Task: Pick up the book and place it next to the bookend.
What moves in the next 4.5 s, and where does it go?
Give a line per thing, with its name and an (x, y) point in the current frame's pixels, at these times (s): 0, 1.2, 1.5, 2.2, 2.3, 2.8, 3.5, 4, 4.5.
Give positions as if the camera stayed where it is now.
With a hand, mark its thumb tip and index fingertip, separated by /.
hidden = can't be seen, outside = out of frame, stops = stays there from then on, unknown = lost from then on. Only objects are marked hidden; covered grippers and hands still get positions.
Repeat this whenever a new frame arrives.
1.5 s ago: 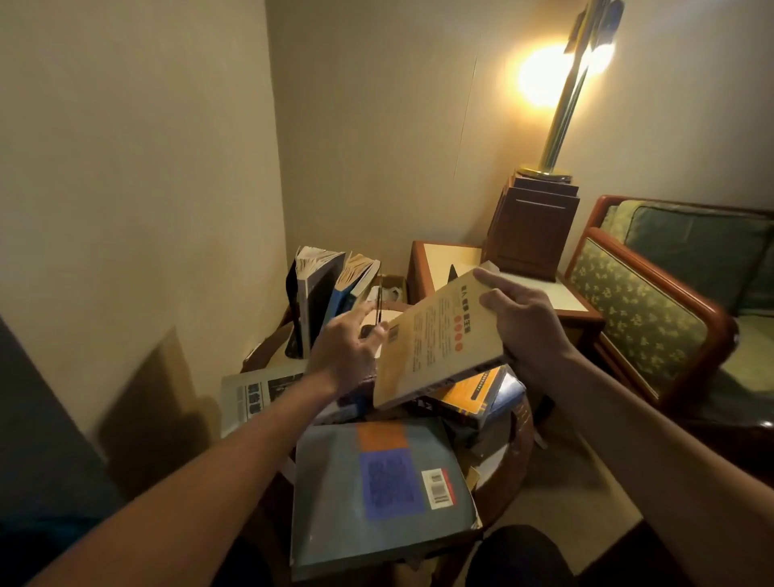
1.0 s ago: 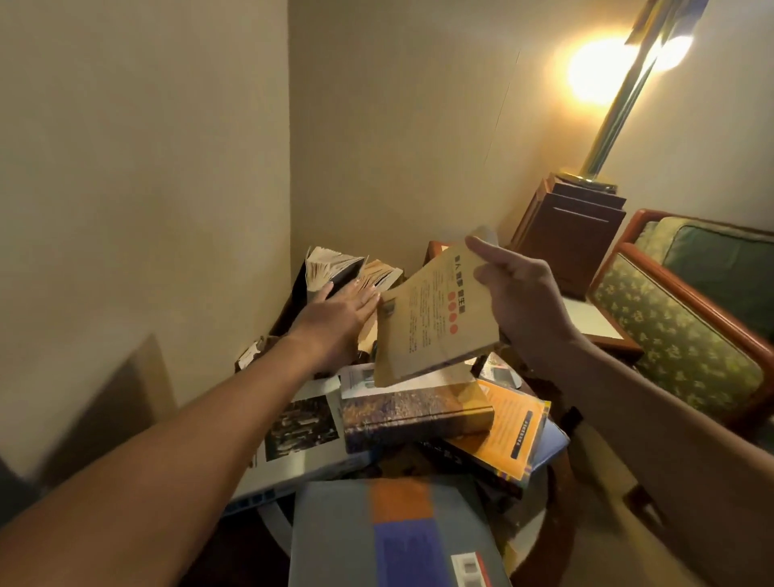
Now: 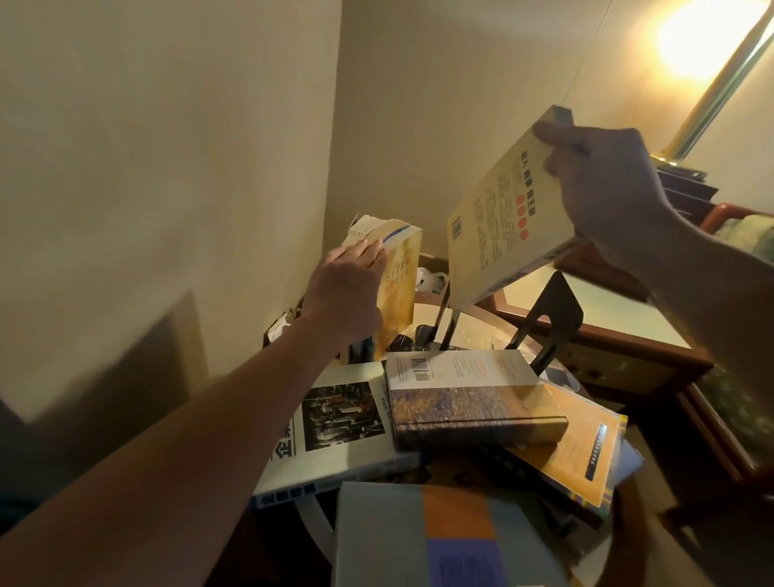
cream paperback with red dots: (505, 215) (410, 296) (387, 296) (398, 296) (404, 288) stops
brown hardcover with white band: (472, 397) (472, 397) (472, 397) (472, 397) (472, 397) (472, 397) (479, 397) (490, 405) (489, 415)
left hand: (376, 307)/(384, 244) (366, 270)/(384, 229) (368, 264)/(378, 229) (377, 292)/(401, 241) (383, 301)/(409, 248) (414, 397)/(423, 340) (443, 438)/(418, 388) (460, 434)/(452, 419) (451, 410)/(443, 388)
right hand: (555, 151)/(530, 119) (421, 247)/(431, 220) (392, 243)/(393, 230) (405, 274)/(408, 250) (406, 295)/(409, 267) (482, 408)/(480, 361) (526, 429)/(533, 389) (539, 434)/(545, 400) (564, 439)/(554, 413)

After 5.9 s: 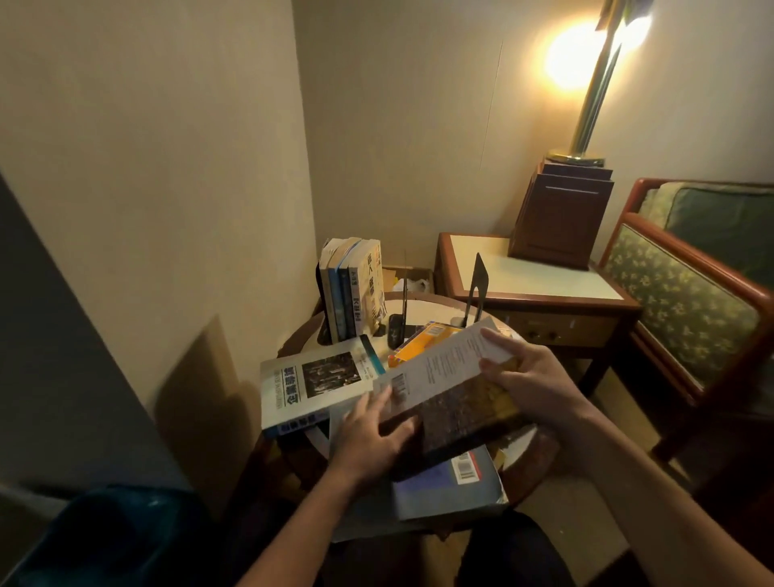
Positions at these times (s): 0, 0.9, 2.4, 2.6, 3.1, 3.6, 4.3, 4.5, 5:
brown hardcover with white band: (450, 397) (407, 278) (381, 283) (379, 291) (368, 290) stops
gray textbook with orange and purple stripe: (423, 491) (423, 491) (423, 491) (423, 491) (423, 491) (423, 491) (423, 491) (423, 491) (405, 464)
left hand: (418, 417)/(392, 378) (373, 312)/(359, 274) (339, 293)/(342, 256) (340, 291)/(346, 257) (332, 298)/(339, 258) (339, 303)/(341, 263) (326, 404)/(312, 377) (356, 436)/(339, 403) (370, 457)/(339, 413)
right hand: (478, 364)/(476, 330) (423, 241)/(421, 205) (375, 256)/(379, 225) (362, 257)/(365, 246) (350, 277)/(355, 262) (354, 286)/(358, 252) (382, 392)/(386, 348) (396, 426)/(402, 385) (421, 452)/(434, 415)

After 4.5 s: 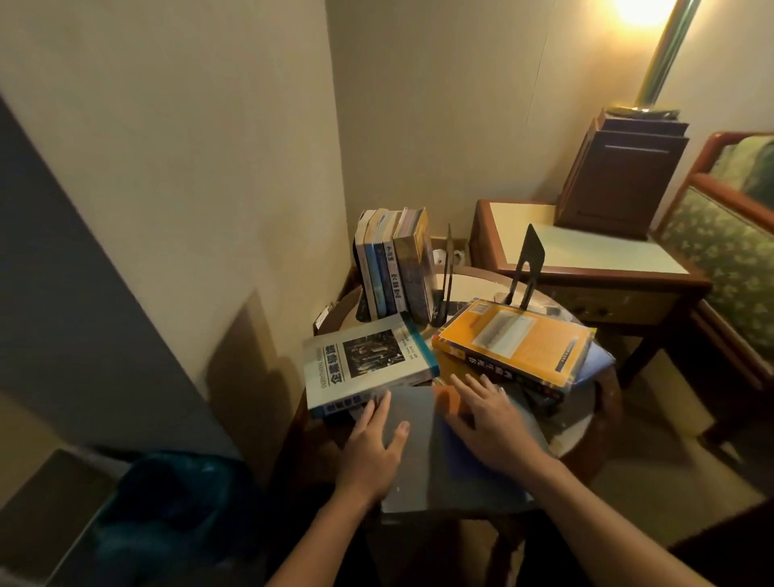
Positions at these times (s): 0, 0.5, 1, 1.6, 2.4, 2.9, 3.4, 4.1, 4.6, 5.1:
gray textbook with orange and purple stripe: (445, 450) (451, 446) (451, 454) (456, 430) (489, 357) (482, 376) (472, 376) (495, 385) (498, 398) (504, 407)
left hand: (406, 421)/(385, 385) (421, 444)/(387, 397) (414, 435)/(411, 401) (398, 403)/(388, 353) (422, 348)/(410, 335) (485, 348)/(456, 297) (451, 325)/(449, 288) (490, 372)/(487, 341) (511, 395)/(513, 361) (517, 414)/(496, 375)
right hand: (446, 411)/(450, 368) (475, 440)/(486, 401) (480, 452)/(492, 411) (523, 418)/(530, 368) (521, 311)/(510, 251) (490, 322)/(461, 299) (504, 330)/(481, 306) (515, 376)/(537, 319) (541, 365)/(529, 332) (553, 386)/(568, 339)

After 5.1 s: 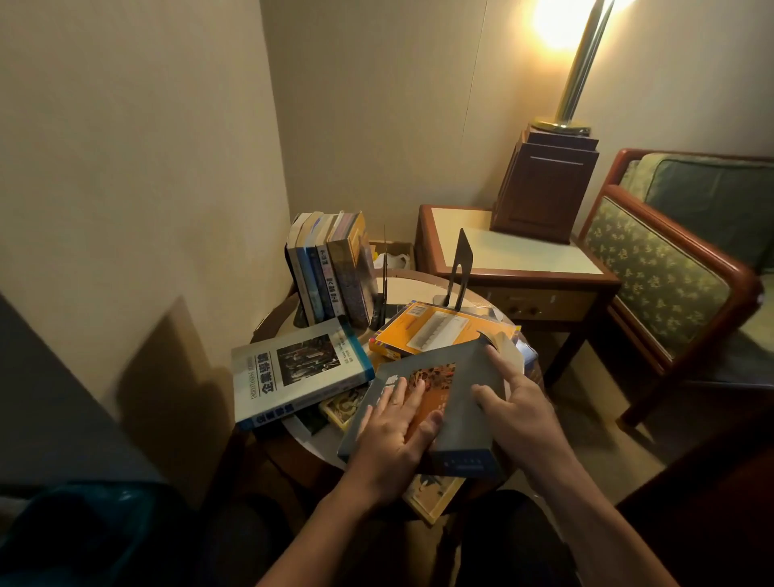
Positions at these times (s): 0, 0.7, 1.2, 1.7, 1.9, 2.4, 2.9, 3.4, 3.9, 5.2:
gray textbook with orange and purple stripe: (435, 405) (417, 386) (363, 393) (428, 366) (447, 382) (475, 390) (410, 202) (386, 195) (379, 252) (376, 267)
left hand: (438, 411)/(424, 375) (357, 368)/(344, 308) (347, 363)/(347, 305) (452, 379)/(428, 321) (478, 389)/(467, 346) (443, 354)/(429, 330) (330, 269)/(332, 226) (335, 278)/(333, 227) (345, 279)/(340, 229) (353, 287)/(345, 235)
right hand: (472, 382)/(487, 337) (484, 386)/(486, 346) (410, 385)/(420, 346) (452, 347)/(446, 305) (475, 359)/(467, 315) (504, 352)/(496, 302) (426, 188)/(439, 132) (391, 186)/(386, 142) (375, 218)/(368, 190) (358, 222)/(368, 203)

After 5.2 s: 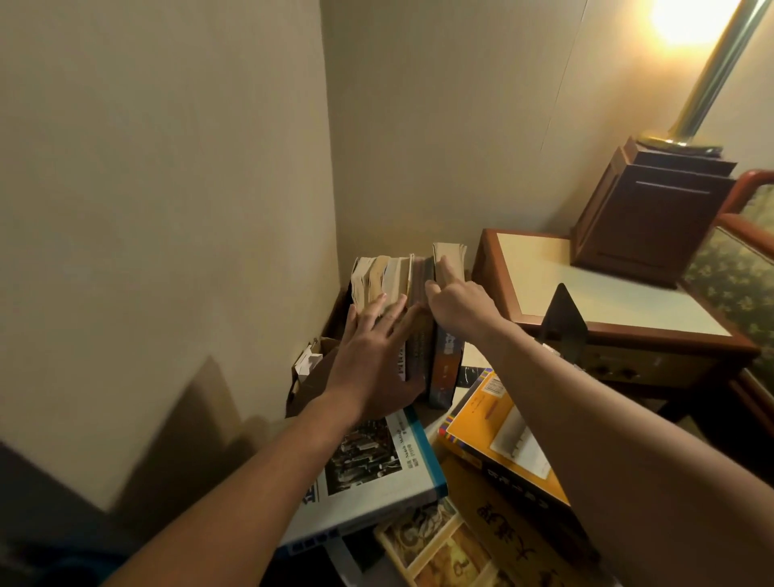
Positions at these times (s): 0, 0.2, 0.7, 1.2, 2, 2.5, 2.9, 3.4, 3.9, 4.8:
orange book with black spine: (505, 438) (505, 438) (505, 438) (505, 438) (550, 460) (547, 448) (592, 463) (563, 510) (572, 454) (486, 350)
left hand: (424, 370)/(418, 299) (433, 404)/(424, 329) (399, 553)/(382, 464) (323, 549)/(299, 498) (390, 544)/(365, 473) (390, 541)/(365, 475) (457, 528)/(428, 464) (560, 457)/(526, 407) (449, 457)/(424, 416) (418, 481)/(405, 427)
right hand: (433, 280)/(446, 252) (438, 326)/(452, 279) (457, 533)/(463, 445) outside/(468, 502) (584, 516)/(613, 481) (596, 483)/(601, 440) (675, 479)/(671, 414) (567, 484)/(536, 436) (615, 386)/(580, 335) (488, 300)/(478, 264)

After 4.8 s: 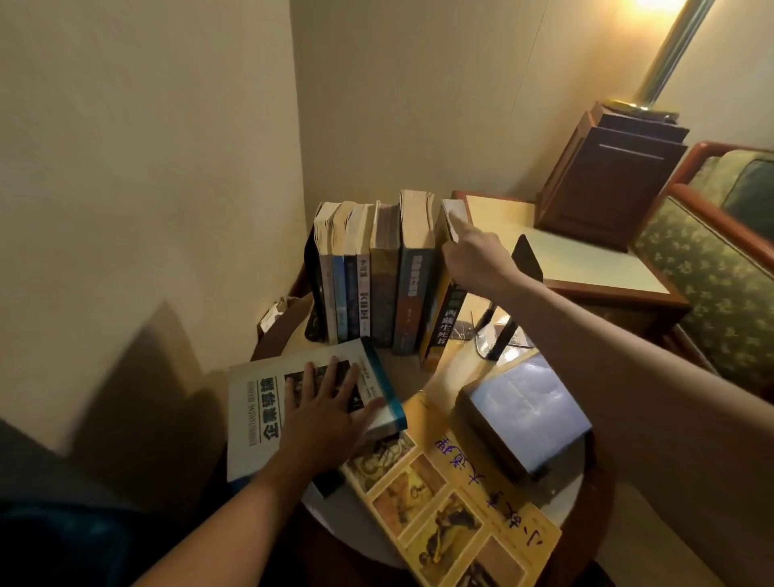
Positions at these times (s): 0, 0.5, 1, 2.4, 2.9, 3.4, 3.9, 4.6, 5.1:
orange book with black spine: (447, 290) (444, 287) (438, 278) (445, 289) stops
yellow book with four cover pictures: (450, 502) (450, 502) (450, 502) (450, 502) (426, 520) (445, 519) (437, 452) (456, 434) (513, 406)
left hand: (378, 414)/(369, 370) (377, 402)/(354, 359) (377, 401)/(355, 358) (411, 537)/(370, 474) (418, 543)/(383, 483) (448, 531)/(414, 444) (414, 462)/(367, 391) (370, 453)/(347, 396) (402, 473)/(378, 415)
right hand: (451, 242)/(443, 207) (436, 301)/(445, 221) (431, 289)/(436, 215) (454, 524)/(466, 456) (452, 560)/(470, 491) (484, 560)/(485, 488) (534, 517)/(563, 481) (570, 492)/(588, 416) (589, 388)/(598, 320)

